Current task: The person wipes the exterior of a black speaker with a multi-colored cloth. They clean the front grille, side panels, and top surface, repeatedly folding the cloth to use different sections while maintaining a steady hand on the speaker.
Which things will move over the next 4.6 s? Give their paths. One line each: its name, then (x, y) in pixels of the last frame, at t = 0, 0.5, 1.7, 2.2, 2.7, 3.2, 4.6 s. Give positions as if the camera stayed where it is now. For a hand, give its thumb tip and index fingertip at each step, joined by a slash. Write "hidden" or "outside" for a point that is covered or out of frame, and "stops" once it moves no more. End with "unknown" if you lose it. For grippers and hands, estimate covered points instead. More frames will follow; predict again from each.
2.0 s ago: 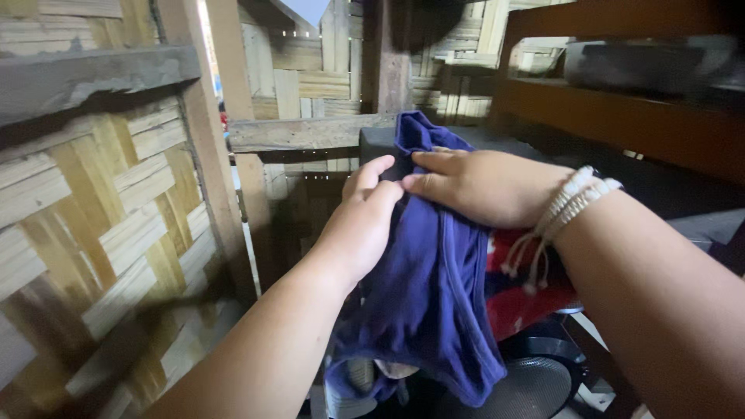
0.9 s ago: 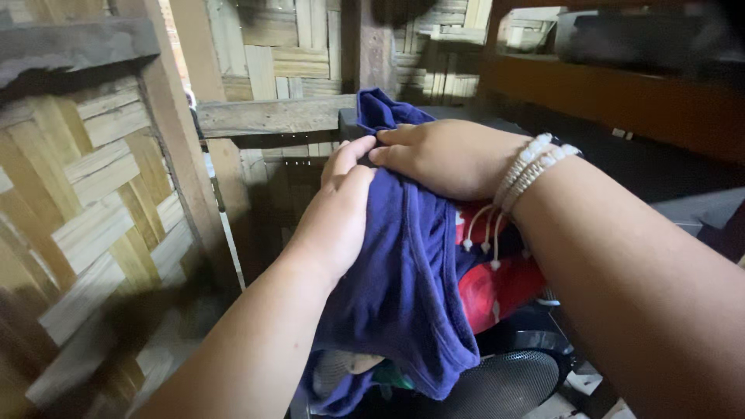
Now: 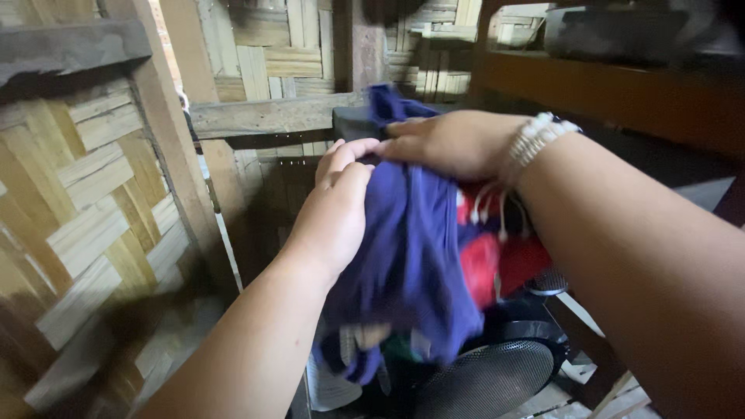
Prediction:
purple multi-colored cloth: (417, 239) (423, 232) (421, 263) (426, 262) (423, 267) (451, 270) (465, 247)
left hand: (365, 166)/(379, 147) (362, 167)/(374, 150) (364, 167)/(372, 151) (375, 155)/(392, 155) (359, 156)/(385, 150) (362, 161)/(377, 144) (359, 169)/(375, 152)
right hand: (408, 157)/(378, 149) (403, 160)/(382, 148) (409, 225)/(421, 155) (435, 287)/(401, 212) (441, 264)/(401, 183) (430, 179)/(428, 141) (415, 156)/(430, 125)

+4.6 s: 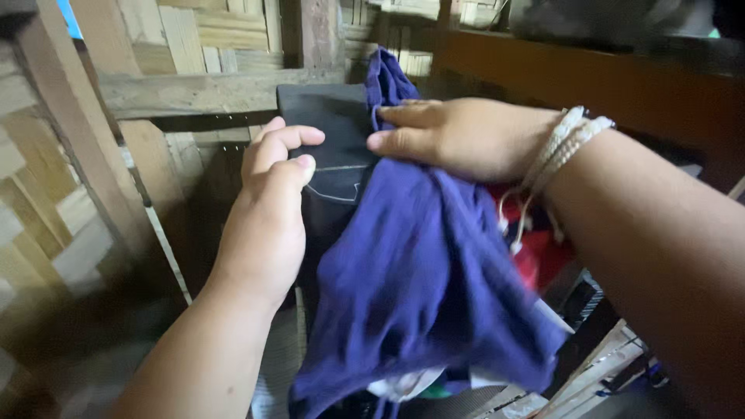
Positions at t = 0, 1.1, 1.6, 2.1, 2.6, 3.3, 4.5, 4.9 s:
purple multi-colored cloth: (425, 250) (445, 237) (435, 246) (434, 251) (446, 265) (470, 231) (512, 284) (505, 320)
left hand: (298, 167)/(318, 145) (300, 163)/(311, 147) (306, 157)/(315, 140) (301, 156)/(312, 140) (288, 165)/(300, 146) (295, 156)/(288, 128) (326, 155)/(347, 155) (320, 153)/(341, 153)
right hand: (364, 149)/(382, 112) (416, 139)/(443, 118) (406, 146)/(418, 122) (390, 154)/(412, 113) (415, 181)/(420, 126) (447, 139)/(460, 126) (518, 202)/(514, 160) (560, 228)/(558, 182)

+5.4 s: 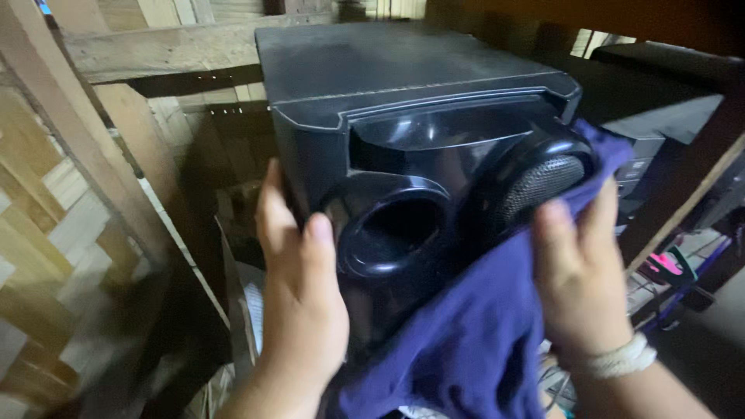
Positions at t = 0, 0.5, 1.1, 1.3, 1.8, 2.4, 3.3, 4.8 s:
purple multi-colored cloth: (495, 297) (509, 151) (563, 189) (552, 231) (533, 239) (532, 244) (531, 211) (527, 205)
left hand: (316, 214)/(275, 154) (373, 267)/(267, 183) (372, 262)/(270, 180) (369, 262)/(267, 181) (374, 261)/(268, 182) (373, 261)/(268, 180) (368, 266)/(262, 178) (372, 253)/(291, 165)
right hand: (552, 205)/(574, 157) (524, 197)/(528, 162) (512, 230)/(577, 152) (544, 202)/(572, 128) (528, 190)/(551, 135) (549, 202)/(581, 135) (537, 244)/(521, 181) (531, 196)/(529, 134)

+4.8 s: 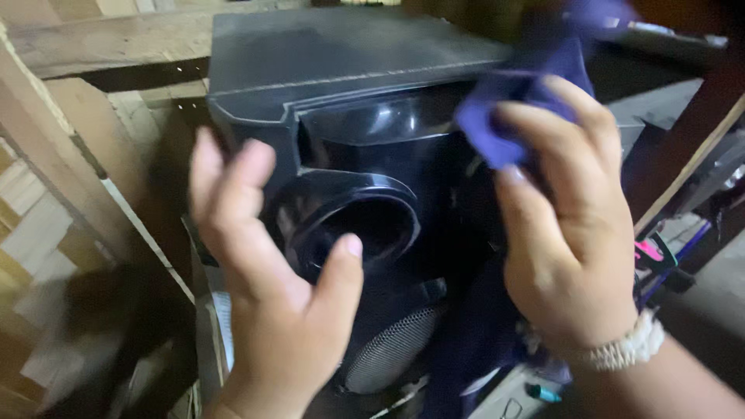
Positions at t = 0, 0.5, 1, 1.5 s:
purple multi-colored cloth: (506, 186) (497, 182) (464, 181) (379, 166)
left hand: (345, 243)/(241, 148) (332, 236)/(199, 135) (334, 230)/(198, 140) (330, 238)/(200, 139)
right hand: (510, 177)/(507, 108) (439, 264)/(457, 210) (444, 235)/(458, 158) (320, 176)/(322, 77)

